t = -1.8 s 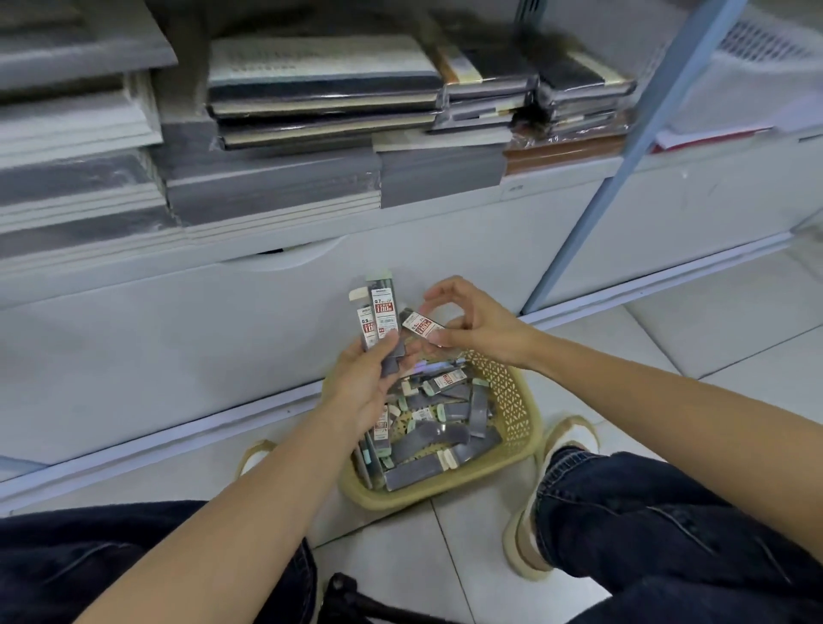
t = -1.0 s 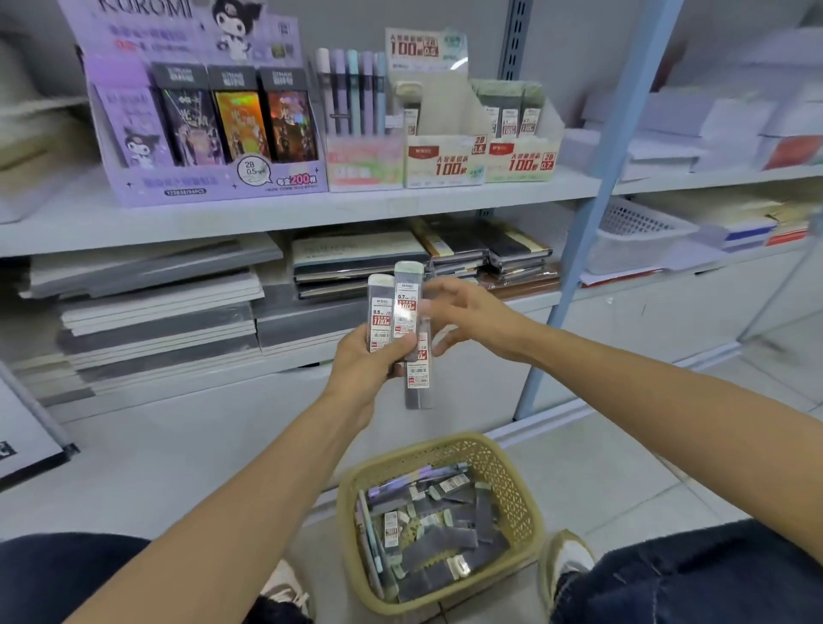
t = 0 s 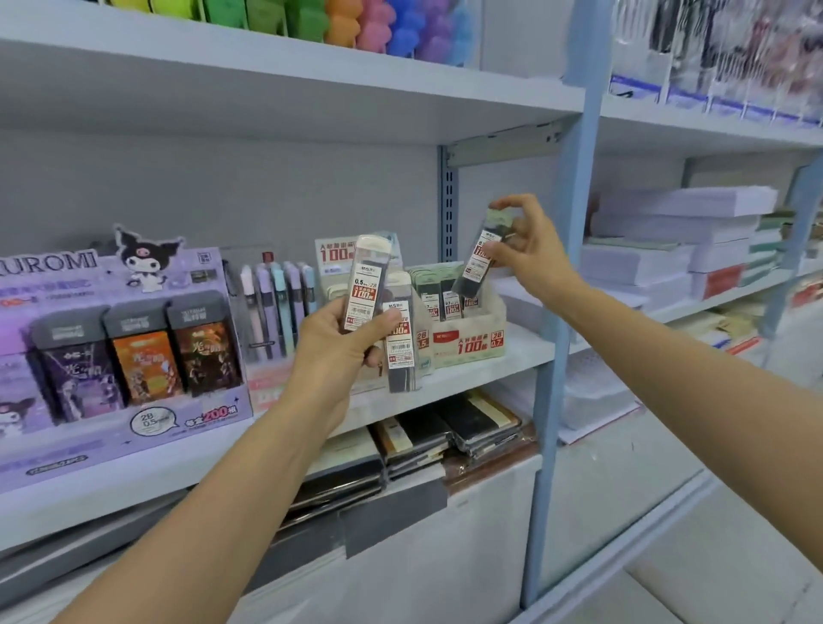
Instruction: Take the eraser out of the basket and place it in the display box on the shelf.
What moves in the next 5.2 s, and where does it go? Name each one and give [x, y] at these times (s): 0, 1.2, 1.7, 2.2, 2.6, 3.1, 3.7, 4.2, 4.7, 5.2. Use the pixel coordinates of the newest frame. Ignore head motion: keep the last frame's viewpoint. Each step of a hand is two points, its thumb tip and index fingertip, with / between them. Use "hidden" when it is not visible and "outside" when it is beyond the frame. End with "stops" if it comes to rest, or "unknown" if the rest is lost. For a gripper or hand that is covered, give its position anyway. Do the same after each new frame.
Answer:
white-capped pencil lead case: [365, 286] [365, 315] [355, 323] [398, 255] [363, 281] [360, 270] [354, 277] hidden hidden hidden
white-capped pencil lead case: [399, 332] [409, 311] [367, 314] [410, 257] [377, 289] [374, 282] [373, 279] [368, 306] stops
left hand: [396, 315]/[386, 302] [365, 318]/[379, 309] [362, 328]/[361, 317] [354, 375]/[356, 314] [341, 382]/[353, 333] [338, 385]/[351, 337] [340, 383]/[353, 335] [341, 386]/[353, 335] [346, 451]/[358, 413] outside
right hand: [488, 248]/[493, 213] [427, 273]/[419, 274] [383, 274]/[371, 270] [417, 237]/[420, 228] [367, 268]/[367, 256] [365, 261]/[365, 254] [372, 255]/[365, 243] [372, 266]/[364, 259] [383, 347]/[371, 350] outside

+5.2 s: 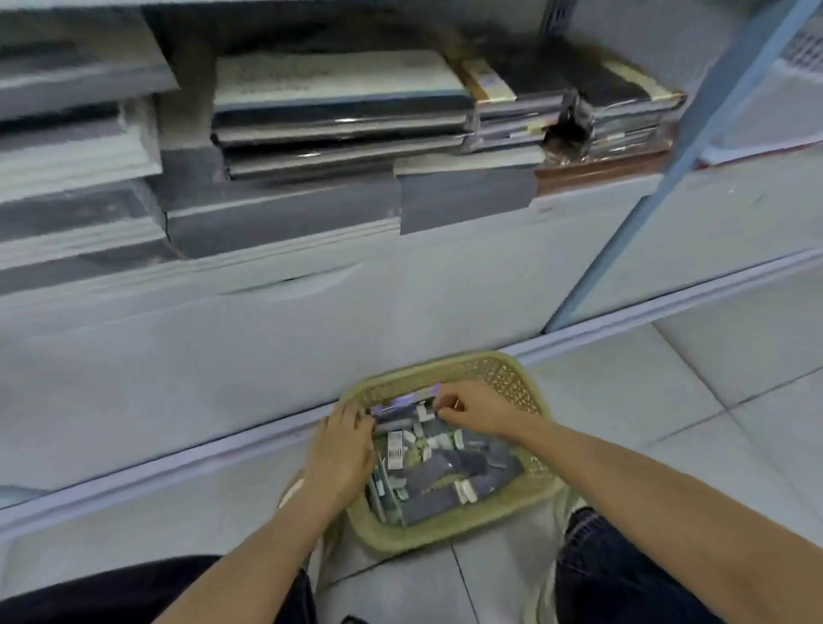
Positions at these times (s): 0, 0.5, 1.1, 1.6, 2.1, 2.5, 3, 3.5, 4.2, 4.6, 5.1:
green-capped pencil lead case: [431, 471] [435, 478] [389, 423] [390, 446] [324, 412] [330, 412] [384, 347] [457, 219] [503, 141] [540, 93] outside
green-capped pencil lead case: hidden hidden [455, 479] [434, 444] [341, 416] [344, 418] [405, 347] [506, 180] [552, 100] [589, 43] outside
green-capped pencil lead case: hidden [394, 456] [394, 456] [394, 456] [394, 456] [415, 446] [433, 337] [567, 175] [634, 95] [657, 32] hidden
left hand: [368, 453]/[372, 419] [361, 451]/[364, 436] [391, 413]/[394, 415] [416, 443]/[407, 445] [348, 413]/[347, 410] [354, 420]/[356, 414] [418, 355]/[413, 344] [496, 173]/[494, 173] [526, 105]/[533, 110] [553, 47]/[560, 66] outside
right hand: [440, 407]/[438, 408] [448, 465]/[453, 464] [421, 440]/[415, 450] [440, 436]/[435, 434] [399, 442]/[411, 460] [419, 438]/[418, 442] [437, 315]/[431, 295] [536, 114]/[514, 110] [606, 27]/[568, 59] outside outside

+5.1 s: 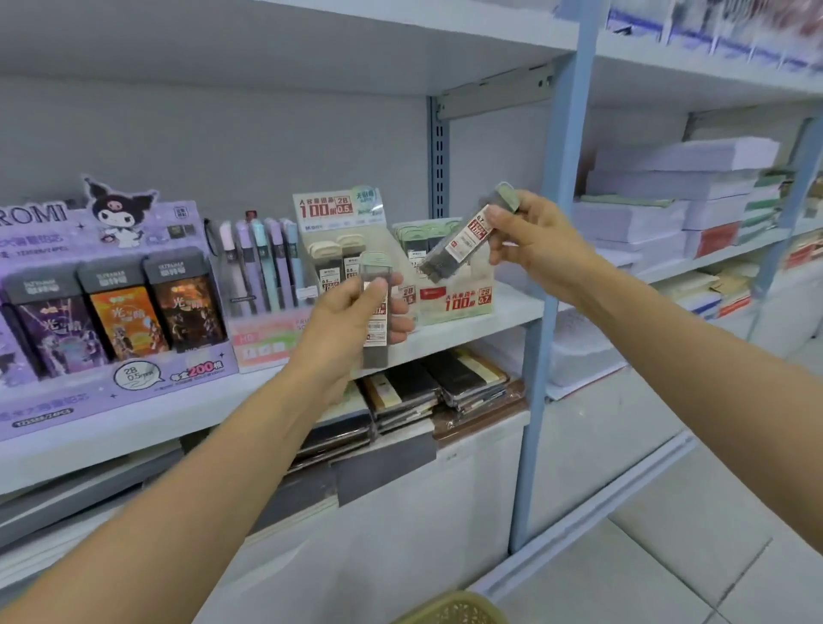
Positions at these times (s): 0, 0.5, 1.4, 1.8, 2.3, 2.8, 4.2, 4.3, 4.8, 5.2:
green-capped pencil lead case: [375, 313] [374, 283] [384, 284] [404, 287] [483, 218] [472, 230] hidden hidden hidden hidden
green-capped pencil lead case: [457, 244] [448, 226] [464, 224] hidden hidden hidden hidden hidden hidden hidden
green-capped pencil lead case: [472, 233] [454, 223] [469, 221] [461, 241] hidden hidden hidden hidden hidden hidden
left hand: [380, 281]/[399, 281] [377, 253]/[392, 248] [391, 253]/[404, 249] [412, 256]/[422, 254] [452, 285]/[456, 251] [445, 317]/[452, 261] outside outside outside outside
right hand: [485, 213]/[480, 215] [462, 208]/[456, 202] [472, 207]/[464, 197] [466, 206]/[463, 193] [510, 180]/[503, 182] [488, 192]/[483, 189] outside outside outside outside

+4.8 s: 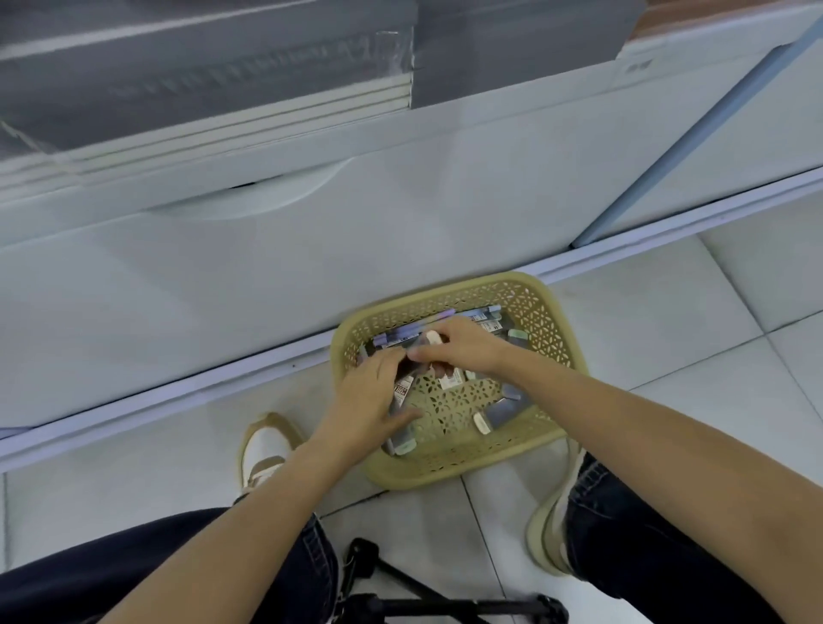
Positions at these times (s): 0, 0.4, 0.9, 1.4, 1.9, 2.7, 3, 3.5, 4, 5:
white-capped pencil lead case: [417, 354] [348, 343] [339, 354] [342, 356] [368, 338] [374, 346] [377, 348] [352, 333] [389, 308] hidden
white-capped pencil lead case: [401, 390] [401, 390] [403, 411] [404, 432] [434, 337] [406, 350] [407, 348] [383, 331] [413, 326] hidden
green-capped pencil lead case: [401, 437] [401, 437] [401, 432] [416, 449] [453, 368] [440, 342] [442, 344] [431, 370] [443, 309] hidden
left hand: [420, 403]/[411, 351] [338, 355]/[350, 354] [340, 368]/[344, 356] [343, 368]/[349, 358] [374, 345]/[376, 333] [398, 358]/[397, 341] [421, 365]/[416, 345] [399, 350]/[387, 333] [418, 331]/[421, 319] unknown
right hand: [411, 352]/[423, 363] [395, 363]/[414, 362] [383, 426]/[392, 383] [379, 443]/[381, 416] [421, 340]/[420, 340] [427, 320]/[424, 333] [425, 323]/[432, 328] [422, 364]/[421, 350] [440, 290]/[432, 274] unknown

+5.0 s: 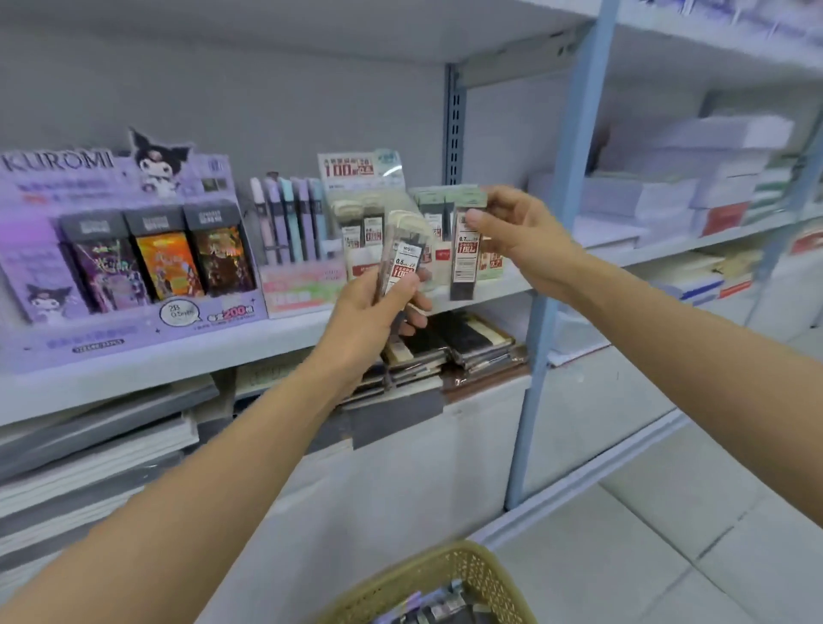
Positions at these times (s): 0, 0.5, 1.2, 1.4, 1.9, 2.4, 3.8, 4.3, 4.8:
white-capped pencil lead case: [396, 255] [384, 215] [396, 220] [397, 219] [398, 180] [374, 202] hidden hidden hidden
white-capped pencil lead case: [406, 262] [394, 221] [405, 225] [406, 224] [407, 182] [388, 206] [371, 216] hidden hidden
green-capped pencil lead case: [467, 247] [489, 185] [477, 208] hidden hidden hidden hidden hidden hidden
left hand: [409, 273]/[423, 273] [402, 223]/[411, 222] [415, 229]/[424, 230] [414, 225]/[423, 229] [358, 281]/[366, 240] [351, 285]/[360, 239] [360, 340]/[367, 320] outside outside
right hand: [466, 219]/[461, 206] [498, 166]/[497, 152] [433, 170]/[421, 156] [405, 191]/[389, 183] [411, 159]/[407, 150] [389, 178]/[372, 160] [392, 250]/[384, 252] [406, 574]/[403, 575] outside/[432, 597]

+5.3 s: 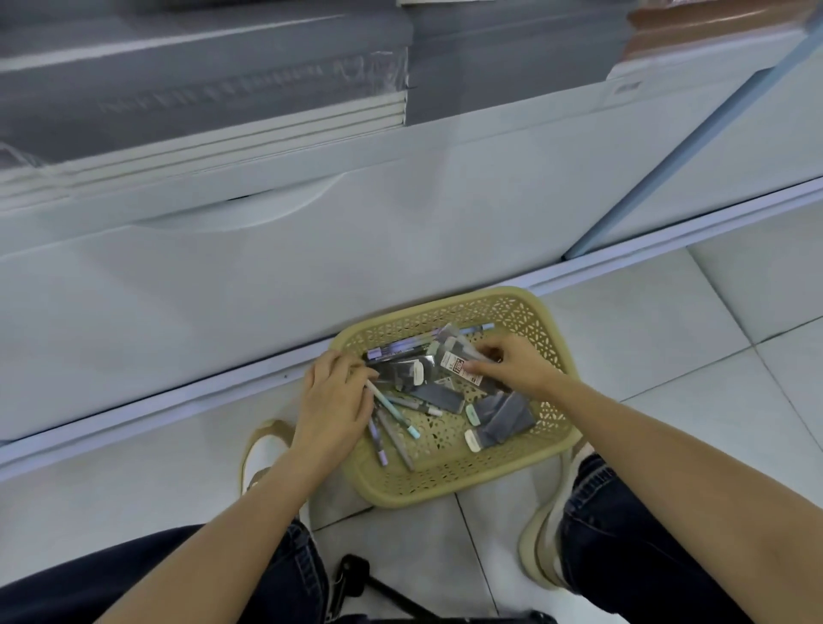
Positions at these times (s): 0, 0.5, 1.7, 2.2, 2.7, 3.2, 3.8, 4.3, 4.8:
green-capped pencil lead case: [463, 367] [404, 373] [415, 330] [421, 314] [436, 314] [438, 292] outside hidden hidden
green-capped pencil lead case: [453, 351] [386, 356] [383, 356] [400, 369] [407, 369] [429, 345] outside hidden hidden
green-capped pencil lead case: [465, 347] [407, 352] [361, 343] [379, 349] [371, 353] [389, 308] outside hidden hidden
left hand: [368, 386]/[372, 379] [400, 342]/[417, 338] [395, 351]/[389, 339] [414, 360]/[403, 348] [415, 367]/[399, 356] [443, 316]/[431, 308] outside unknown
right hand: [462, 367]/[475, 370] [413, 367]/[402, 358] [425, 346]/[420, 337] [425, 331]/[414, 323] [438, 337]/[426, 321] [447, 326]/[444, 298] outside unknown

